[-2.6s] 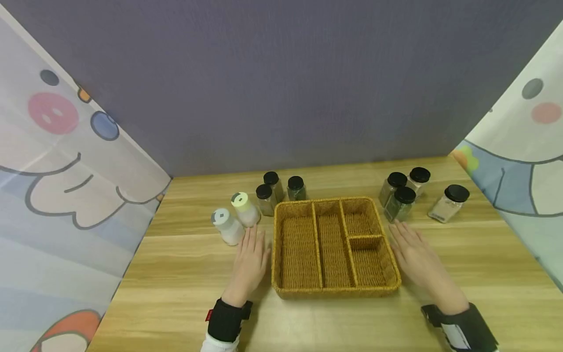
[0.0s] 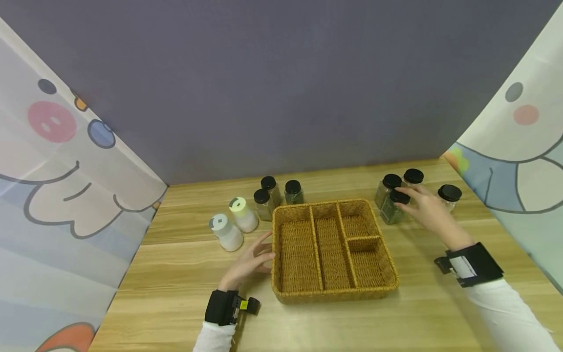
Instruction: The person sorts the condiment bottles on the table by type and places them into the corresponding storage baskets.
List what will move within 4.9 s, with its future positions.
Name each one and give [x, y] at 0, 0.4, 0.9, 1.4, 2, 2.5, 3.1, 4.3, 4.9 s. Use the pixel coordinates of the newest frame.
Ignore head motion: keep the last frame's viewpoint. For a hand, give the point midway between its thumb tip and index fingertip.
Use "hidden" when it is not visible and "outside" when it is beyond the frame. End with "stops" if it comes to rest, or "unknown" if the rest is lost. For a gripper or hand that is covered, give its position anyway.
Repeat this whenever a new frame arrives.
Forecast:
black-lidded jar of green herbs: [394, 206] [394, 207] [395, 206] [397, 198] [377, 193] [362, 202] [356, 209] stops
right hand: [403, 198] [401, 198] [402, 197] [404, 188] [384, 185] [366, 196] [356, 204] [355, 209] [359, 205]

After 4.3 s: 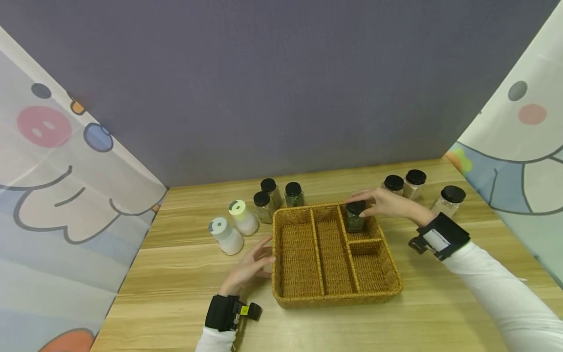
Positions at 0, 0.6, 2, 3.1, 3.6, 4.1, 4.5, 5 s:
black-lidded jar of brown spice: [391, 186] [391, 186] [391, 186] [386, 194] [384, 194] [382, 193] [373, 184] [358, 181]
right hand: [357, 212] [361, 207] [389, 180] [391, 184] [391, 184] [387, 180] [380, 171] [367, 166]

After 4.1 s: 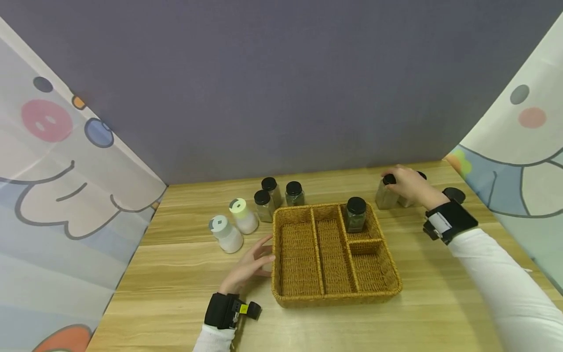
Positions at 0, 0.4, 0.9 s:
black-lidded jar of brown spice: [387, 193] [380, 182] [367, 178]
right hand: [388, 181] [381, 172] [368, 166]

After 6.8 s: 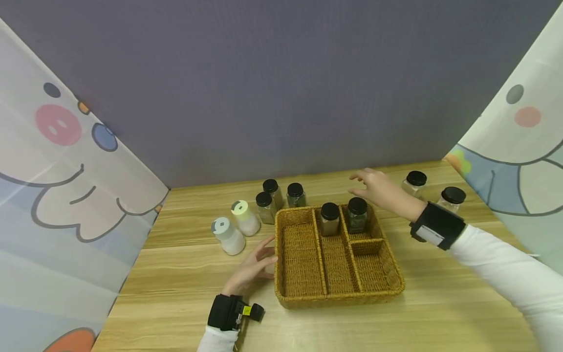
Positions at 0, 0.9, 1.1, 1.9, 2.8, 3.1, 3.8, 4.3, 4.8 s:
black-lidded jar of off-white powder: [449, 200] [449, 200] [449, 200] [445, 207] [444, 207] [443, 208] [436, 204] [426, 206] [413, 214]
right hand: [353, 186] [428, 182] [434, 183] [451, 193] [451, 195] [449, 195] [442, 193] [433, 197] [420, 206]

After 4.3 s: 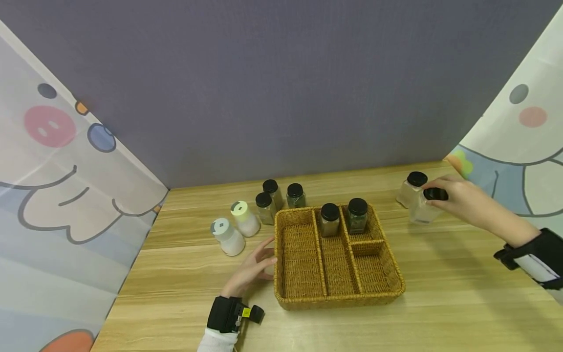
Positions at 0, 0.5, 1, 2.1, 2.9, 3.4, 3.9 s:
black-lidded jar of off-white powder: [428, 206] [415, 214] [400, 226] [383, 246] [375, 253] [372, 256] [371, 257]
right hand: [433, 197] [420, 207] [405, 220] [385, 242] [377, 251] [374, 254] [372, 256]

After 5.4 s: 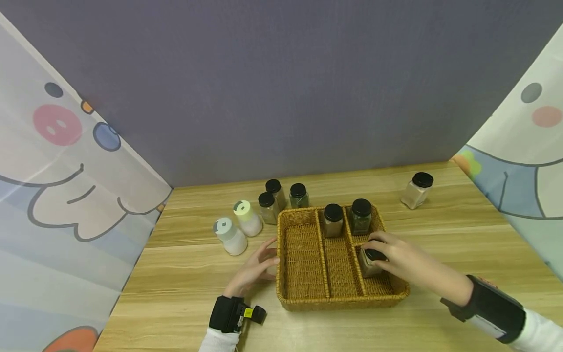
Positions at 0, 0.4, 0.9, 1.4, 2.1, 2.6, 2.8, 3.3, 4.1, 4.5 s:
right hand: [371, 260] [370, 257] [386, 221] [406, 187] [420, 173] [422, 176] [422, 178] [421, 180] [422, 181] [421, 185]

